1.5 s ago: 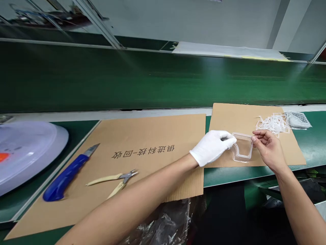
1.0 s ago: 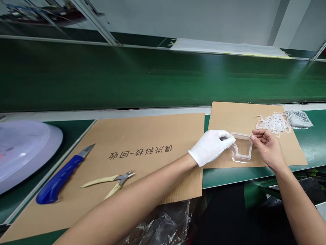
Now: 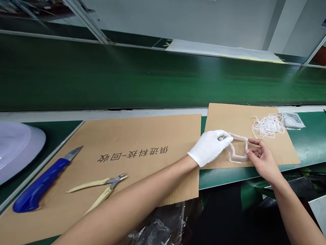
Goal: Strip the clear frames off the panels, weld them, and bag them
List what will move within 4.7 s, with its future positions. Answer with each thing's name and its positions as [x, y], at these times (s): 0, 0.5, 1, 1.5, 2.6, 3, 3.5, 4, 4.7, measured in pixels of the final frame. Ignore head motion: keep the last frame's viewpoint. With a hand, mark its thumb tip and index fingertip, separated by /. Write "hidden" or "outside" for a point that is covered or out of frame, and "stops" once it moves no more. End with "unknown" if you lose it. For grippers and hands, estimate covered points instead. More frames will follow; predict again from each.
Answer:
left hand: [231, 138]/[231, 142] [229, 135]/[223, 138] [226, 134]/[225, 137] [228, 134]/[227, 137] [235, 144]/[233, 141] [236, 143]/[233, 140] [235, 141]/[234, 139] [231, 136]/[232, 139] [232, 136]/[232, 140]
right hand: [245, 148]/[248, 141] [244, 140]/[244, 137] [238, 136]/[239, 138] [233, 137]/[237, 135] [235, 153]/[244, 136] [247, 152]/[253, 139] [246, 151]/[252, 140] [245, 140]/[248, 134] [243, 138]/[245, 136]

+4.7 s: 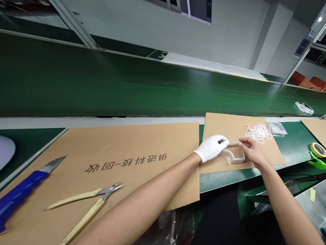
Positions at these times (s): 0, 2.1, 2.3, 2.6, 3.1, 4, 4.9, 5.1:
black panel with silver border: hidden hidden hidden [279, 126] [307, 145] outside outside [239, 237]
bubble wrap pouch: hidden [275, 129] [276, 129] [276, 126] [303, 144] outside outside outside

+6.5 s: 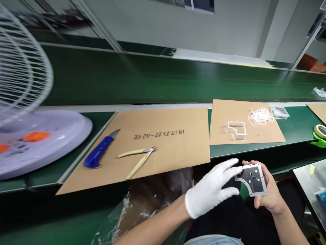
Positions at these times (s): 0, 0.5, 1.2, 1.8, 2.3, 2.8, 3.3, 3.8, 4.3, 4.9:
black panel with silver border: [253, 180] [242, 138] [238, 129] [237, 130] [236, 127] [240, 126] stops
left hand: [236, 187]/[239, 170] [236, 139]/[240, 133] [233, 127]/[233, 128] [230, 133]/[232, 130] [234, 122]/[233, 123] [280, 146]/[273, 146] outside outside outside outside
right hand: [259, 208]/[251, 163] [243, 155]/[251, 129] [236, 140]/[240, 121] [235, 140]/[240, 121] [242, 138]/[237, 132] [294, 175]/[296, 163] outside outside outside outside

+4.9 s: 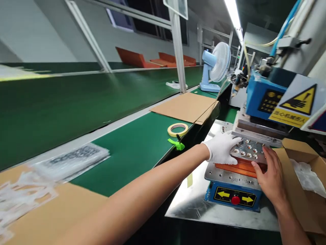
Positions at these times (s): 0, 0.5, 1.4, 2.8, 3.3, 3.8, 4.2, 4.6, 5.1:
perforated metal plate: [248, 150] [257, 150] [194, 181] hidden hidden hidden [194, 190] stops
clear housing with black panel: hidden hidden [241, 156] hidden hidden hidden hidden hidden outside
left hand: [236, 164]/[241, 144] [237, 158]/[234, 150] [202, 187]/[187, 181] unknown
right hand: [254, 160]/[261, 147] [258, 165]/[262, 156] [249, 172]/[252, 156] unknown

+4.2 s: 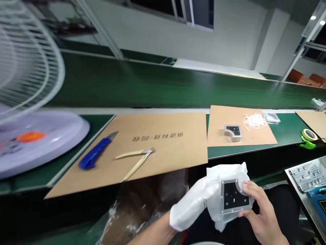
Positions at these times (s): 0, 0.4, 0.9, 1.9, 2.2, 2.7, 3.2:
clear plastic frame housing: [233, 134] [233, 134] [233, 134] [285, 188] [322, 213] outside outside
black panel with silver border: [233, 131] [233, 131] [233, 131] [290, 187] outside outside outside
perforated metal plate: [308, 176] [308, 176] [308, 176] [308, 176] [308, 176] [303, 183] [300, 182]
clear housing with black panel: [235, 195] [233, 125] [232, 96] [236, 99] stops
white foam bag: [225, 191] [230, 127] [233, 101] stops
right hand: [241, 207]/[242, 189] [270, 171]/[271, 164] [247, 151]/[248, 146] [308, 203]/[318, 188] [325, 233]/outside outside outside

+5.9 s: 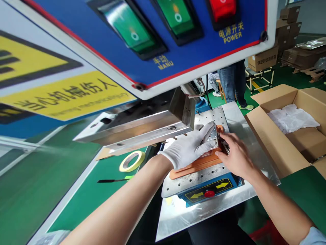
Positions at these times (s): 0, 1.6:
perforated metal plate: [204, 138] [169, 150]
right hand: [219, 152]/[217, 135] [157, 164]/[166, 157]

